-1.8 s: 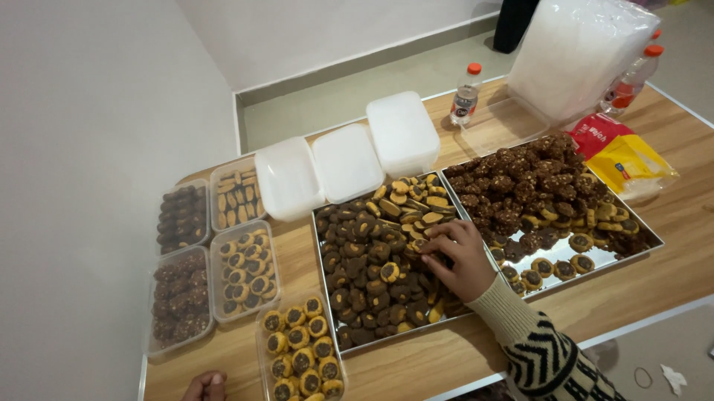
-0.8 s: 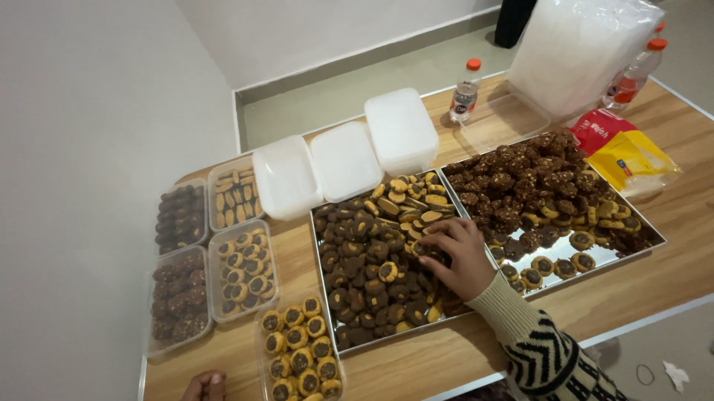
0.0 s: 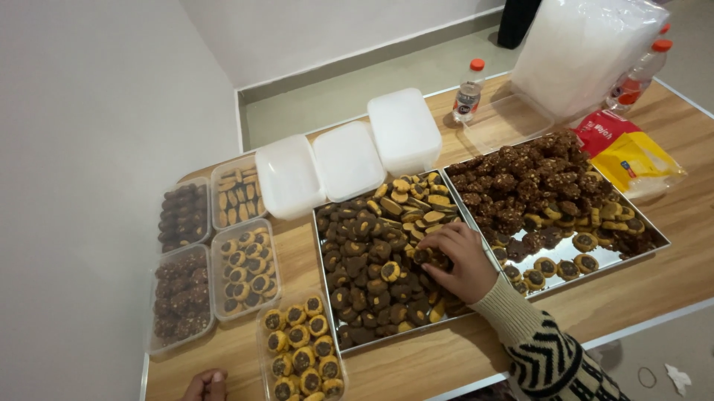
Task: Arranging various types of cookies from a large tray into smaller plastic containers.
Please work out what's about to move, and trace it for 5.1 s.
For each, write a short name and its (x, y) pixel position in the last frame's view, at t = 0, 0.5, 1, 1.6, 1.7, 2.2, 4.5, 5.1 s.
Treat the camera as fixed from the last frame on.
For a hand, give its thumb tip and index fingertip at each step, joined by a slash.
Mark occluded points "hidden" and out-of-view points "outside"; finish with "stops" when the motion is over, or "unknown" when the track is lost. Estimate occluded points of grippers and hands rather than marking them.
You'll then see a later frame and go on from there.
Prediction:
right hand: (423, 269)/(420, 248) (423, 259)/(423, 240) (439, 243)/(445, 227) (437, 246)/(440, 234) (435, 250)/(437, 232) (427, 263)/(426, 238) (438, 243)/(447, 251) (438, 243)/(441, 244)

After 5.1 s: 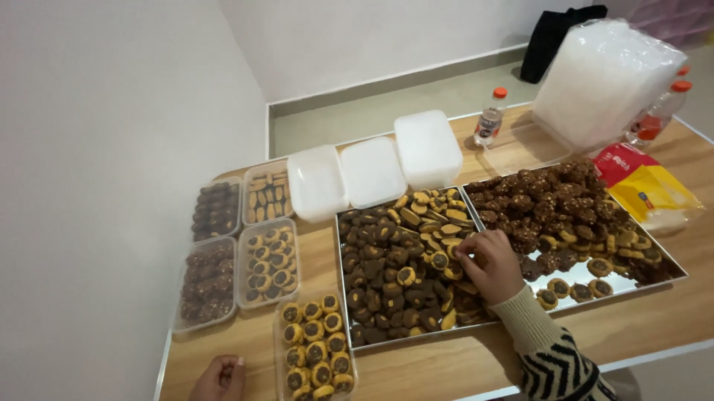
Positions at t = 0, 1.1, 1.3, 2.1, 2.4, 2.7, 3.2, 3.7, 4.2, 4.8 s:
left hand: (242, 360)/(241, 370) (240, 358)/(232, 383) (240, 358)/(234, 383) (243, 356)/(240, 377) (243, 356)/(243, 371) stops
right hand: (457, 252)/(460, 253) (461, 251)/(468, 264) (460, 251)/(465, 260) (459, 252)/(460, 261) (460, 251)/(460, 259) (460, 250)/(460, 255) (460, 255)/(450, 252) (465, 259)/(442, 264) (464, 257)/(444, 256) (465, 257)/(444, 252)

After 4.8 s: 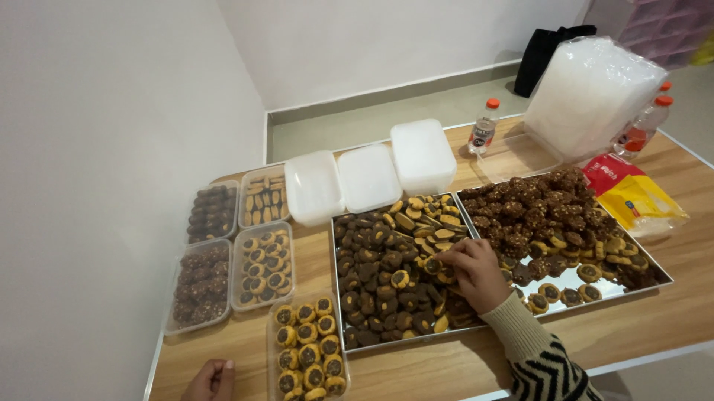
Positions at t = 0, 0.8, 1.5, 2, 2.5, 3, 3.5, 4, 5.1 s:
round yellow cookie with chocolate center: (432, 265) (432, 265) (432, 265) (432, 265) (431, 265) (433, 265) (438, 264) (442, 259) (349, 317)
right hand: (457, 262)/(437, 257) (442, 267)/(452, 272) (456, 255)/(452, 245) (449, 263)/(446, 258) (433, 275)/(431, 251) (433, 277)/(433, 250) (437, 276)/(438, 250) (440, 270)/(444, 245) (354, 330)/(353, 311)

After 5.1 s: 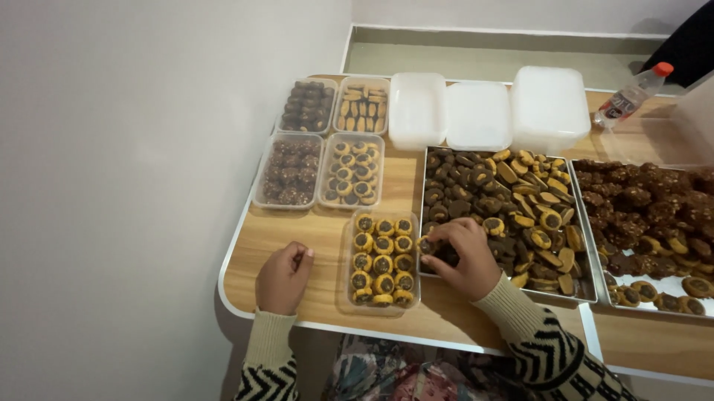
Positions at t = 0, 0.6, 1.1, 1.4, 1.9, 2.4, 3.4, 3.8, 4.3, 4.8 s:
round yellow cookie with chocolate center: (427, 244) (424, 242) (405, 222) (404, 224) (404, 223) (399, 228) stops
right hand: (425, 258)/(430, 240) (420, 257)/(422, 235) (407, 235)/(410, 220) (406, 234)/(411, 223) (407, 237)/(413, 218) (400, 241)/(407, 222) (398, 245)/(406, 227) (428, 210)/(439, 198) (511, 187)/(518, 191) (498, 225)/(503, 215)

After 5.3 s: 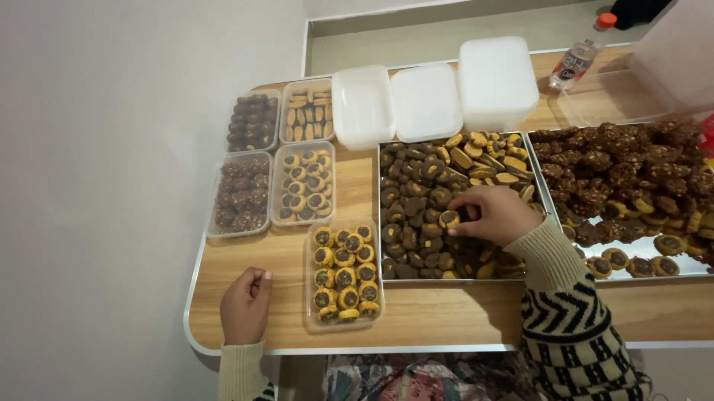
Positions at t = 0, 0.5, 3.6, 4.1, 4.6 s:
round yellow cookie with chocolate center: (450, 218) (448, 220) (483, 180) (476, 183) (462, 185)
right hand: (450, 233)/(449, 209) (448, 235)/(450, 213) (464, 190)/(497, 176) (458, 192)/(490, 177) (451, 198)/(471, 173)

